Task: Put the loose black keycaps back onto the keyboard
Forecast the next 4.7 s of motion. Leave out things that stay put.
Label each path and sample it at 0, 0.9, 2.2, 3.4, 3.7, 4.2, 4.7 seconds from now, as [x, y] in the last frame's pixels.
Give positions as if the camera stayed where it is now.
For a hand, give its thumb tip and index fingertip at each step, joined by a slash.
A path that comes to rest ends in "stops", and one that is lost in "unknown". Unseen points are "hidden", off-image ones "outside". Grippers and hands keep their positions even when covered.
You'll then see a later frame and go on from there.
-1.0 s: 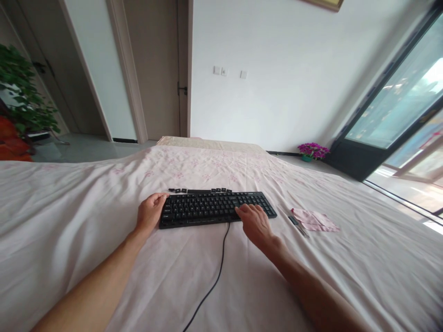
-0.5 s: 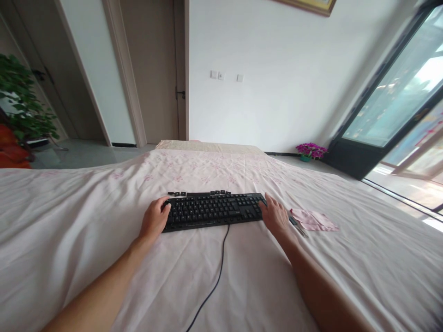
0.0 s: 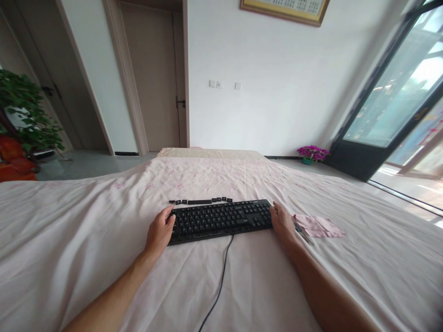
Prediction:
small black keycap: [172, 202] [172, 202] [172, 202] [168, 201] [168, 207] [171, 219] [172, 225]
left hand: [172, 215]/[173, 206] [166, 214]/[170, 208] [171, 198]/[172, 198] [166, 201]/[168, 200] [165, 207]/[168, 205] [167, 221]/[169, 217] [168, 222]/[170, 218]
right hand: [272, 207]/[274, 203] [271, 207]/[272, 204] [271, 209]/[273, 204] [271, 208]/[274, 202] [250, 210]/[247, 203] [179, 223]/[174, 216] [176, 228]/[170, 221]

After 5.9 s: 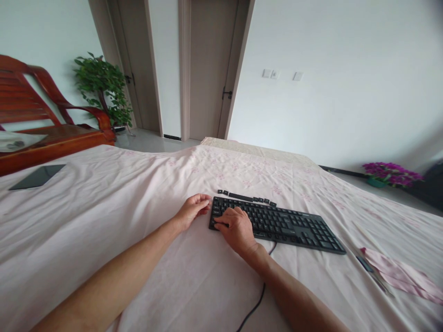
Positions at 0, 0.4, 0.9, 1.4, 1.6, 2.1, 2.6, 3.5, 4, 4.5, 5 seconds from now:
small black keycap: [220, 192] [220, 192] [220, 192] [220, 192] [220, 192] [220, 190] [218, 190] [221, 223] stops
left hand: [211, 202]/[210, 200] [215, 207]/[215, 203] [215, 222]/[217, 208] [214, 211]/[213, 203] [209, 199]/[210, 198] [211, 203]/[211, 199] [211, 204]/[212, 201] [211, 208]/[213, 206] stops
right hand: [217, 224]/[215, 221] [217, 224]/[215, 226] [220, 229]/[218, 230] [221, 222]/[221, 226] [226, 199]/[224, 201] [221, 188]/[221, 190] [220, 191]/[219, 189] [225, 225]/[222, 224] [223, 225]/[226, 231] [225, 226]/[226, 232] [227, 228]/[225, 231]

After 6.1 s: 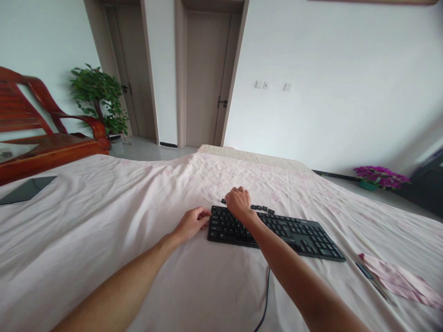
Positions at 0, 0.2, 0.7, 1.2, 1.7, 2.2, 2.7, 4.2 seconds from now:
small black keycap: [224, 201] [223, 200] [213, 209] [222, 219] [228, 225] [231, 236] stops
left hand: [210, 218]/[212, 217] [211, 217]/[212, 217] [212, 211]/[210, 210] [222, 220]/[219, 219] [226, 225]/[223, 222] [215, 219]/[215, 216] stops
right hand: [227, 197]/[228, 200] [226, 198]/[226, 200] [216, 210]/[215, 210] [226, 219]/[222, 217] [229, 226]/[227, 226] [233, 238]/[231, 238] [233, 237]/[236, 246] [242, 203]/[241, 205]

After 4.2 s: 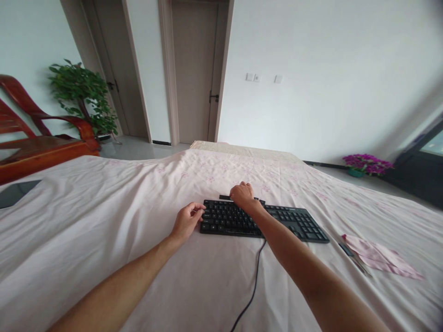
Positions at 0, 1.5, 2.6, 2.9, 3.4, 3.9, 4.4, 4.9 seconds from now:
long black space bar keycap: [231, 198] [241, 219] [244, 232] stops
left hand: [203, 211]/[205, 209] [233, 213]/[229, 212] [234, 235]/[238, 231] stops
right hand: [233, 196]/[233, 197] [253, 214]/[249, 215] [259, 231]/[254, 231] stops

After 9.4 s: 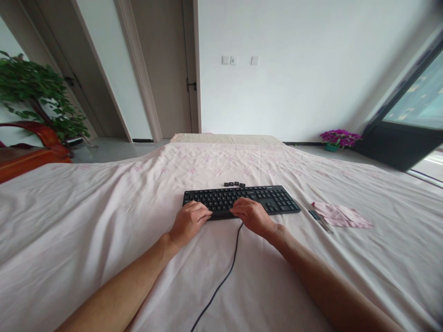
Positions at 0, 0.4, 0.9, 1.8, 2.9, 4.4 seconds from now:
small black keycap: [226, 184] [226, 184] [226, 184] [226, 184] [226, 184] [236, 200]
left hand: [210, 217]/[213, 215] [209, 216]/[212, 214] [209, 216]/[212, 216] [210, 219]/[211, 219] [189, 199]/[192, 188] [187, 200]/[189, 191]
right hand: [235, 211]/[230, 214] [234, 213]/[229, 215] [233, 212]/[228, 215] [238, 215]/[230, 220] [243, 193]/[237, 190] [238, 200]/[235, 197]

